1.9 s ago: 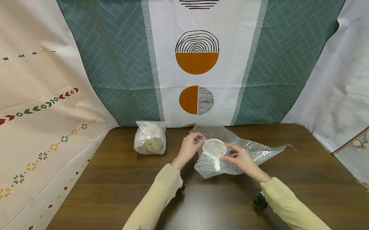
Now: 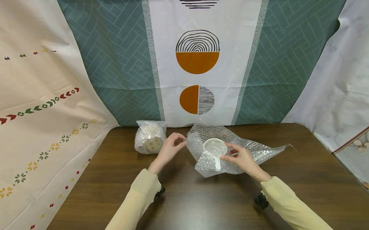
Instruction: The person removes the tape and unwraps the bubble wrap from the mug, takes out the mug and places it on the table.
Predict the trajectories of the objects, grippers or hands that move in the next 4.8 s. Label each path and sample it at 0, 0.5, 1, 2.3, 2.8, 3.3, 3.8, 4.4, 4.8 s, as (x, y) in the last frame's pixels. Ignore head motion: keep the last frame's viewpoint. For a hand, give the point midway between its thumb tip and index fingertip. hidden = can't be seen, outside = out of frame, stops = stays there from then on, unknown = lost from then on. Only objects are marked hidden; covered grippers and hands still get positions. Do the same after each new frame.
left hand: (184, 142) (190, 140) (201, 148) (205, 146) stops
right hand: (222, 151) (222, 151) (221, 151) (223, 151) (230, 166) (234, 161) (236, 156) (230, 153) (226, 150)

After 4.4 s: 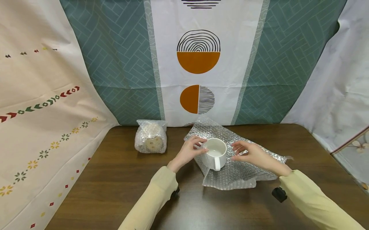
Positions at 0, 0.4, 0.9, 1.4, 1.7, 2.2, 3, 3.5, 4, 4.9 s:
left hand: (206, 146) (206, 146) (206, 146) (205, 146) (205, 146) (205, 146) (193, 147) (182, 153) (169, 154) (175, 161)
right hand: (230, 153) (226, 150) (221, 148) (217, 147) stops

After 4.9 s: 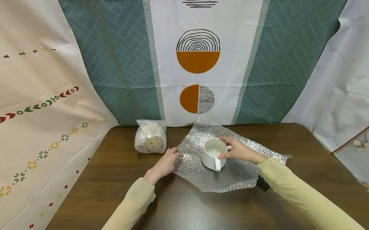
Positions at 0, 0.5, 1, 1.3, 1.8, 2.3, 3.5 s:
left hand: (175, 161) (181, 165) stops
right hand: (217, 147) (217, 148) (219, 149) (223, 154) (217, 165) (213, 167) (219, 164)

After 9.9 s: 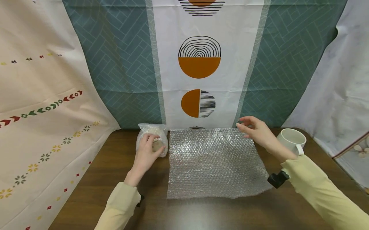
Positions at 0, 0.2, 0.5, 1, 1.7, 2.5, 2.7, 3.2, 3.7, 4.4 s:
left hand: (160, 143) (155, 141) (151, 141) (144, 142) (142, 143) (138, 140) (136, 141) stops
right hand: (237, 123) (222, 125) (202, 128) (180, 138) (162, 144) (154, 155) (162, 152) (169, 136) (159, 139) (163, 139)

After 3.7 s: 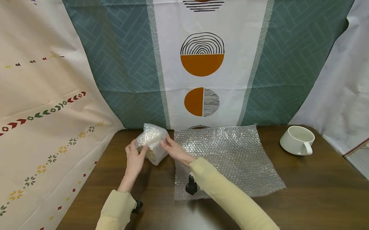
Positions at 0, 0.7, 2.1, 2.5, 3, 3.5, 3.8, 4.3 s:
bubble-wrapped patterned mug: (153, 143) (153, 144) (152, 137) (163, 135) (175, 134) (188, 136) (195, 137) (202, 139)
left hand: (139, 142) (138, 141) (139, 135) (150, 131) (163, 130) (175, 131) (180, 131) (188, 132)
right hand: (162, 138) (166, 139) (161, 133) (170, 130) (182, 129) (196, 130) (202, 131) (210, 133)

